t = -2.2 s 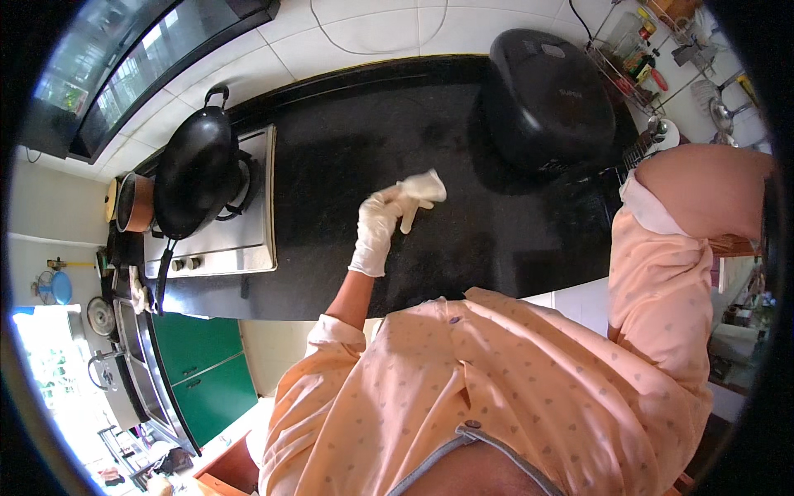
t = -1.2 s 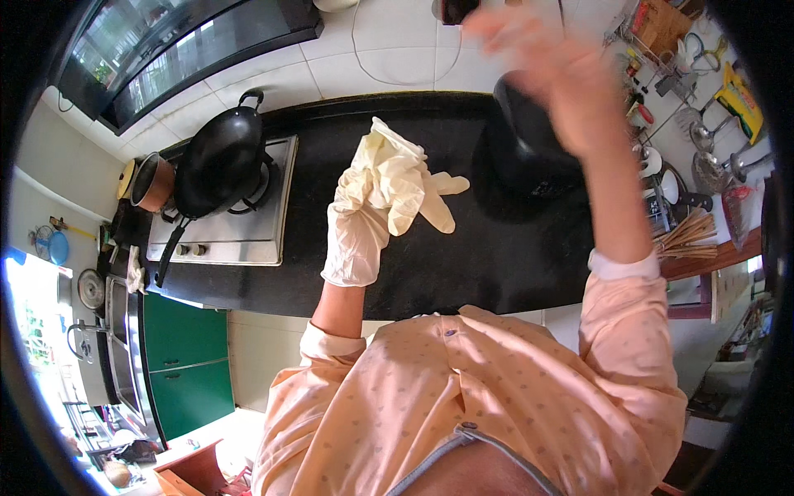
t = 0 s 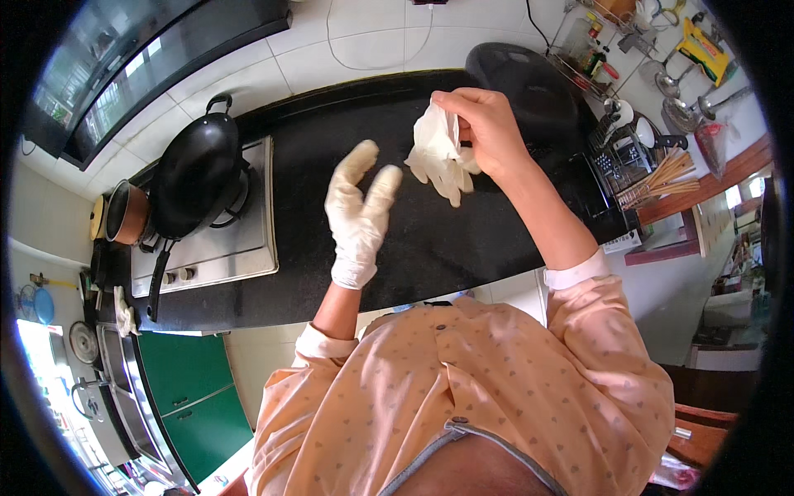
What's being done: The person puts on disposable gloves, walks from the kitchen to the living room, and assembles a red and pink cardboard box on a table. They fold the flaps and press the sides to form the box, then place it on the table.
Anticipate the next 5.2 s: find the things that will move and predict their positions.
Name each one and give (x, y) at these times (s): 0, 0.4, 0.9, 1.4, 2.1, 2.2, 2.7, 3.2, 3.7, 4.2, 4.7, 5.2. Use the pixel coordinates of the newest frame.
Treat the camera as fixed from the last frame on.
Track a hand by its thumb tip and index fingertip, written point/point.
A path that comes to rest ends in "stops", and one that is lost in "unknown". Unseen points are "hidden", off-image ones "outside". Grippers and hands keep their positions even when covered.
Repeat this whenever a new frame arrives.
left hand: (397, 174)/(369, 148) (467, 168)/(470, 165) (469, 187)/(468, 187) (535, 209)/(528, 213) (499, 225)/(504, 222) (507, 226)/(511, 221) (506, 244)/(509, 241) (505, 210)/(504, 204) (613, 304)/(595, 313) (653, 360)/(644, 360) (729, 242)/(728, 249) (735, 246)/(734, 255)
right hand: (438, 98)/(436, 111) (493, 134)/(475, 132) (554, 172)/(544, 172) (534, 195)/(517, 195) (495, 173)/(477, 156) (470, 169)/(471, 136) (519, 134)/(492, 117) (568, 151)/(541, 124) (629, 233)/(636, 213) (699, 333)/(701, 314) (712, 266)/(704, 256) (718, 265)/(709, 270)

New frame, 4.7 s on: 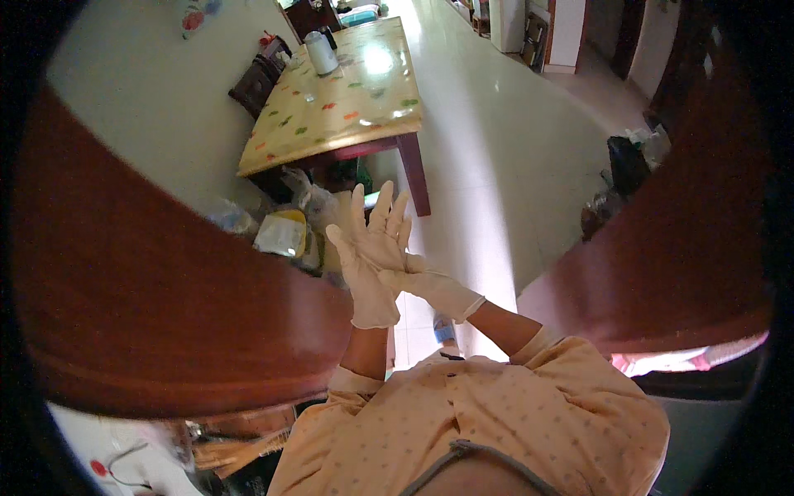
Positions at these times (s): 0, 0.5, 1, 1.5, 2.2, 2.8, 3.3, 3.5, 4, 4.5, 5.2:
left hand: (329, 227)/(360, 186) (390, 86)/(412, 76) (436, 35)/(443, 38) (474, 22)/(476, 29) outside outside outside outside outside outside outside
right hand: (386, 272)/(375, 259) (417, 151)/(423, 175) (471, 43)/(461, 54) outside outside outside outside outside outside outside outside

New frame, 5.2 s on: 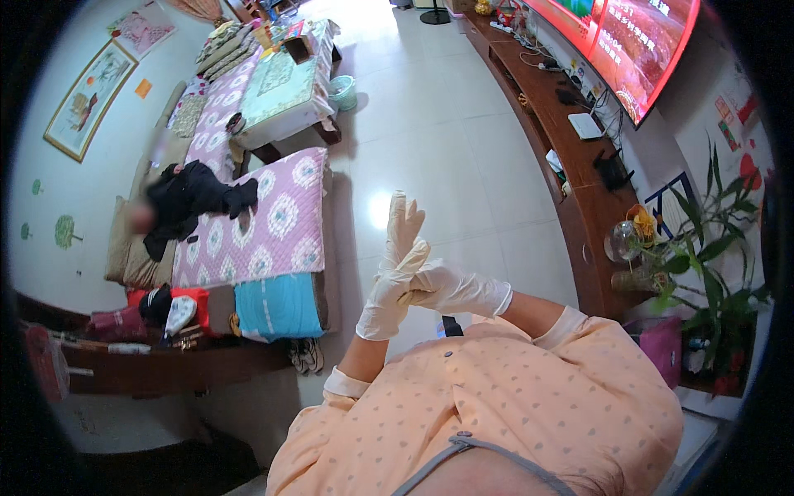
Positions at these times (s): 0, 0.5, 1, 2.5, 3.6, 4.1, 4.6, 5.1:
left hand: (428, 243)/(400, 196) (393, 71)/(404, 71) (415, 28)/(418, 38) (312, 23)/(312, 25) (310, 32)/(296, 34) stops
right hand: (404, 300)/(399, 292) (425, 65)/(417, 74) outside/(391, 4) (338, 2)/(334, 6) (309, 31)/(313, 35) stops

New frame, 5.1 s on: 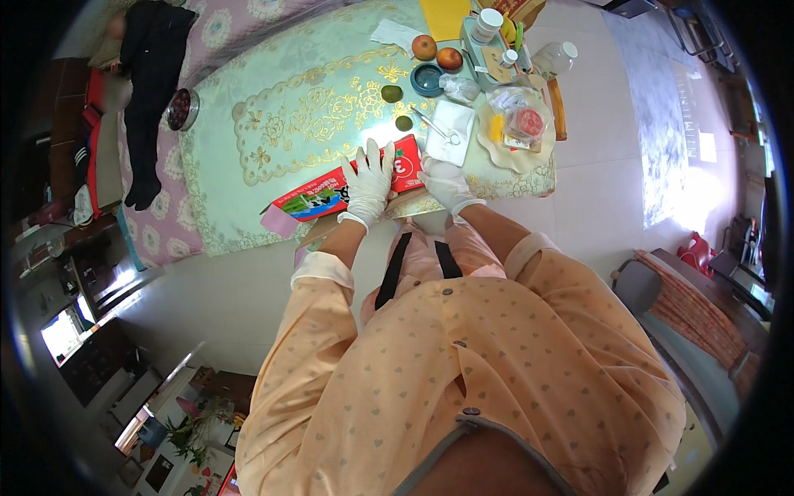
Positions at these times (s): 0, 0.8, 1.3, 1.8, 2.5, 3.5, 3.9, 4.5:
left hand: (390, 196)/(388, 142) (390, 196)/(387, 136) (395, 194)/(384, 134) (397, 190)/(388, 140) (401, 187)/(385, 133) (444, 191)/(435, 190) (390, 192)/(375, 134) (387, 189)/(377, 134)
right hand: (420, 176)/(424, 159) (427, 162)/(427, 153) (410, 162)/(413, 156) (418, 159)/(417, 155) (467, 124)/(437, 121) (445, 126)/(431, 129) (407, 155)/(398, 160) (423, 148)/(416, 154)

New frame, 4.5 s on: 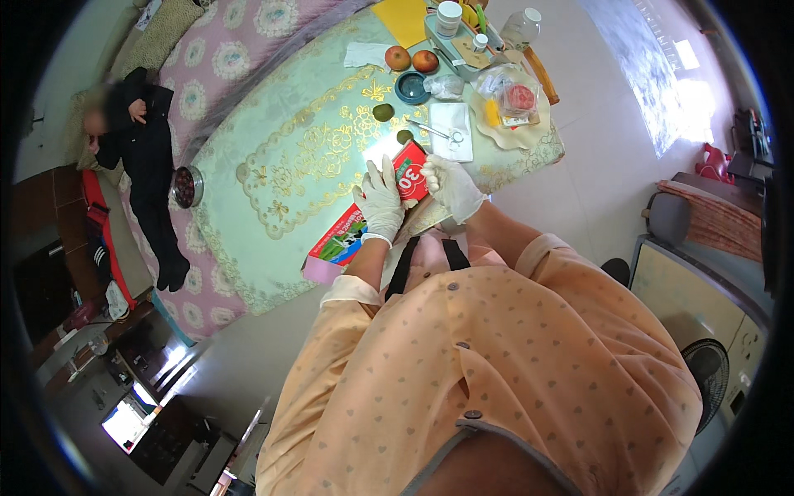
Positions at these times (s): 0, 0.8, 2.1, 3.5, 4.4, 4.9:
red and pink cardboard box: (370, 211) (373, 212) (377, 217) (404, 242) (382, 256) (340, 280)
left hand: (408, 204)/(383, 156) (414, 214)/(391, 156) (435, 189)/(425, 179) (386, 223)/(378, 194) (400, 265)/(365, 217) (358, 299)/(330, 232)
right hand: (430, 156)/(426, 164) (473, 160)/(468, 168) (441, 169)/(442, 145) (436, 178)/(433, 178) (404, 205)/(403, 206) (400, 181)/(403, 186)

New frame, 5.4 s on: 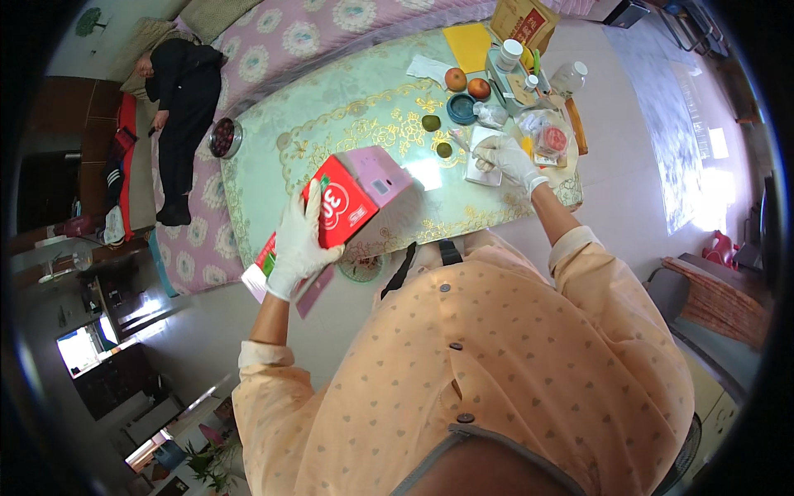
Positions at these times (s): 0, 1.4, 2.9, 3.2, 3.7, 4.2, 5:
red and pink cardboard box: (331, 217) (355, 193) stops
left hand: (338, 248)/(314, 181) (386, 236)/(385, 240) (352, 283)/(356, 283) (346, 267)/(357, 264) (407, 253)/(414, 268) (397, 215)/(390, 200) (375, 217)/(380, 163)
right hand: (477, 150)/(474, 154) (422, 224)/(414, 216) (386, 237)/(387, 247) (348, 212)/(335, 224) (361, 173)/(353, 161) (426, 159)/(429, 148) (421, 214)/(429, 178)

